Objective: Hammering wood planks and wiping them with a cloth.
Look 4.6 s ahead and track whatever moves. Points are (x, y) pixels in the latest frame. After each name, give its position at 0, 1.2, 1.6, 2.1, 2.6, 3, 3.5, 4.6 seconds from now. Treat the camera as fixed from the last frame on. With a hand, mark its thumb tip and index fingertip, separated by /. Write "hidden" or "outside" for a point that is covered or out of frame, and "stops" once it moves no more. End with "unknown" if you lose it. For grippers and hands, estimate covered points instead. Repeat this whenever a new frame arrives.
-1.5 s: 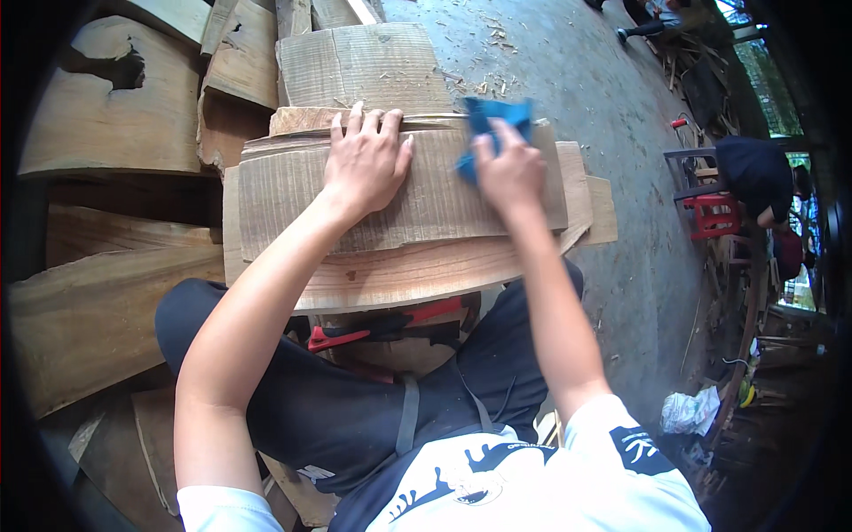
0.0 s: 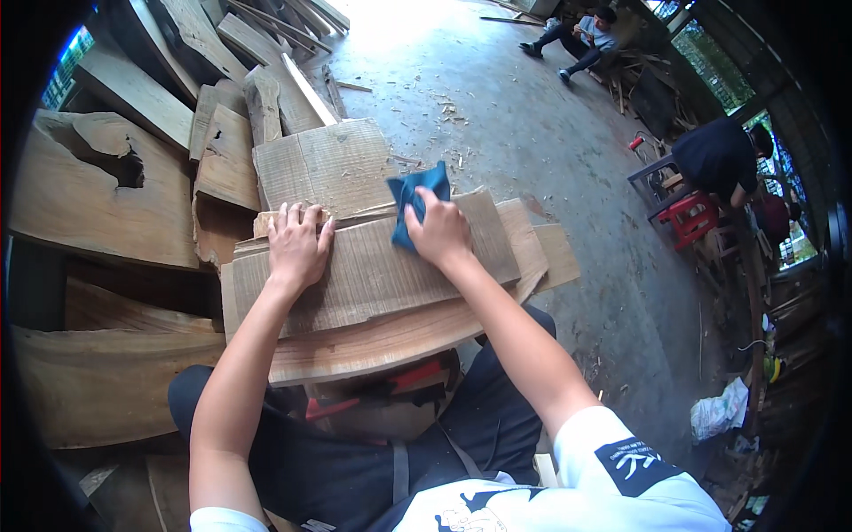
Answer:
blue cloth: (418, 202) (390, 205) (417, 252) (341, 223) (417, 213) (364, 221) (403, 216) (397, 231)
left hand: (330, 223)/(314, 210) (305, 217)/(298, 206) (306, 218)/(298, 208) (302, 220)/(294, 209) stops
right hand: (403, 214)/(414, 196) (377, 212)/(388, 205) (413, 260)/(417, 239) (339, 233)/(352, 221) (413, 220)/(419, 203) (360, 229)/(372, 220) (399, 221)/(408, 208) (394, 246)/(402, 234)

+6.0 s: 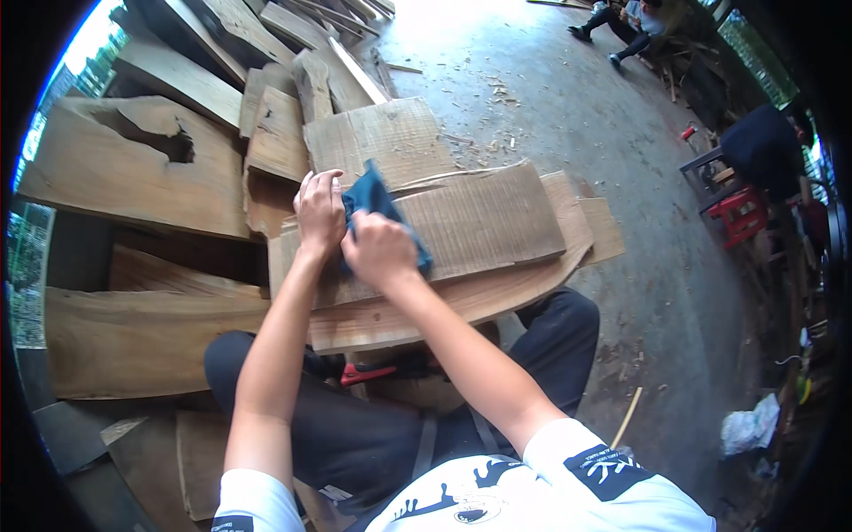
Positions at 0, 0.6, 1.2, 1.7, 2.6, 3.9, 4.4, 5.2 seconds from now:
blue cloth: (378, 215) (391, 238) (376, 232) (414, 245) (305, 253) (381, 222) (333, 237) (401, 219)
left hand: (331, 180)/(334, 174) (396, 240)/(384, 204) (381, 235)/(360, 201) (439, 263)/(408, 214) (336, 248)/(291, 232) (416, 231)/(373, 199) (372, 236)/(327, 211) (436, 230)/(395, 195)
right hand: (357, 228)/(369, 223) (442, 180)/(451, 171) (455, 177)/(457, 170) (457, 176)/(461, 170) (452, 177)/(459, 172) stops

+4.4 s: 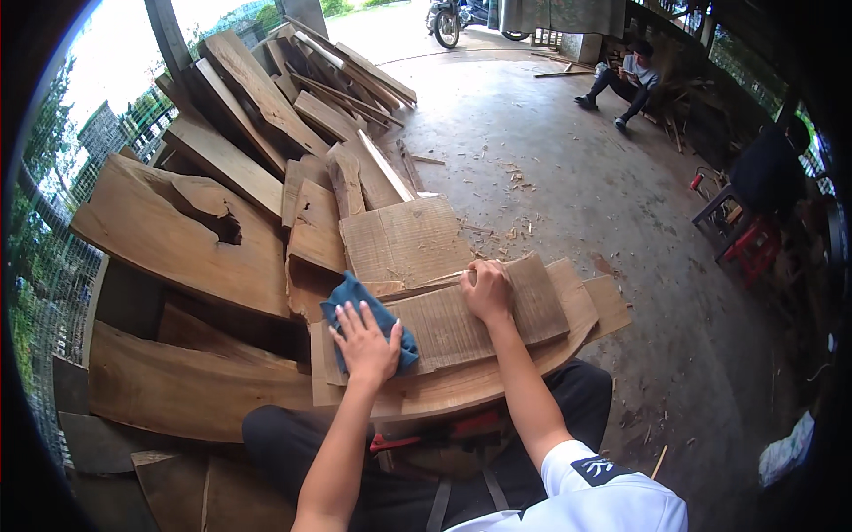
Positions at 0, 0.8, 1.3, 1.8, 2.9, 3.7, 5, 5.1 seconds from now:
blue cloth: (367, 325) (427, 312) (381, 316) (349, 325) (372, 328) (378, 326) (395, 328) (360, 338)
left hand: (401, 325)/(362, 302) (456, 320)/(421, 289) (415, 314)/(376, 294) (373, 321)/(338, 305) (394, 324)/(362, 299) (406, 322)/(378, 295) (422, 350)/(393, 314) (389, 351)/(356, 322)
right hand: (467, 273)/(472, 270) (465, 272)/(472, 268) (466, 272)/(472, 269) (466, 272)/(472, 269) (465, 270)/(471, 267) (470, 266)/(476, 266) (474, 289)/(479, 267) (474, 289)/(479, 268)

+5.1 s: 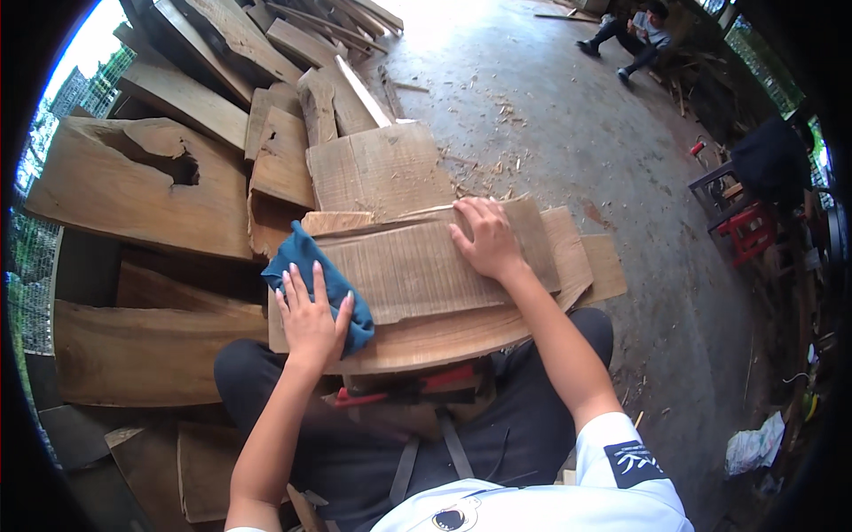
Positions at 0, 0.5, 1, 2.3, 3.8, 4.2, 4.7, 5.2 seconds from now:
blue cloth: (315, 287) (430, 283) (457, 404) (438, 410) (438, 410) (419, 462) (305, 351) (403, 283)
rough-sawn wooden plank: (418, 270) (411, 268) (419, 264) (410, 246) (420, 282) (412, 289) stops
left hand: (354, 297)/(317, 264) (483, 312)/(461, 260) (456, 385)/(463, 358) (212, 253)/(245, 248) (466, 397)/(483, 375) (442, 414)/(452, 410) (272, 326)/(286, 322) (312, 273)/(333, 259)
right hand: (453, 227)/(459, 203) (470, 220)/(464, 202) (514, 205)/(524, 185) (617, 203)/(578, 205) (553, 208)/(545, 211) (495, 249)/(485, 252) (435, 316)/(427, 309) (482, 233)/(477, 224)

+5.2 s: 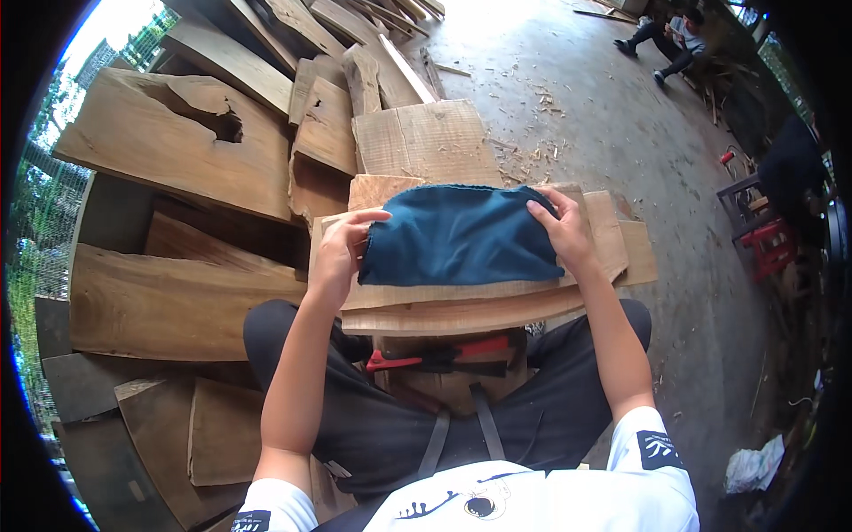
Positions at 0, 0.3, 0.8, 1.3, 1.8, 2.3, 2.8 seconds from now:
blue cloth: (461, 237) (460, 239) (440, 227) (488, 232) (488, 232) (493, 235) (561, 222)
rough-sawn wooden plank: (455, 253) (455, 253) (455, 253) (455, 253) (449, 247) (449, 245) (436, 251)
left hand: (363, 226)/(385, 215) (403, 259)/(384, 220) (384, 205)/(369, 171) (468, 279)/(484, 236) (448, 282)/(468, 252) (435, 221)/(420, 194) (441, 227)/(421, 195)
right hand: (529, 204)/(525, 195) (526, 206)/(531, 181) (470, 230)/(466, 204) (574, 183)/(569, 173) (457, 285)/(450, 222) (470, 271)/(454, 228) (526, 225)/(541, 198)

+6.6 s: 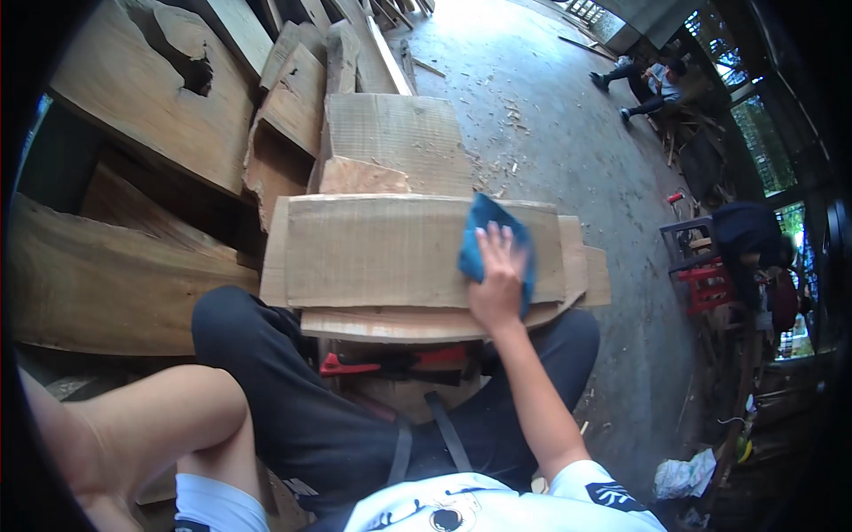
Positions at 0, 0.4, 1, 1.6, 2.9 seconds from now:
blue cloth: (497, 250) (521, 247) (508, 249) (471, 240) (557, 215)
right hand: (480, 277)/(480, 232) (506, 273)/(511, 235) (493, 265)/(507, 232) (465, 275)/(473, 234) (539, 229)/(548, 223)

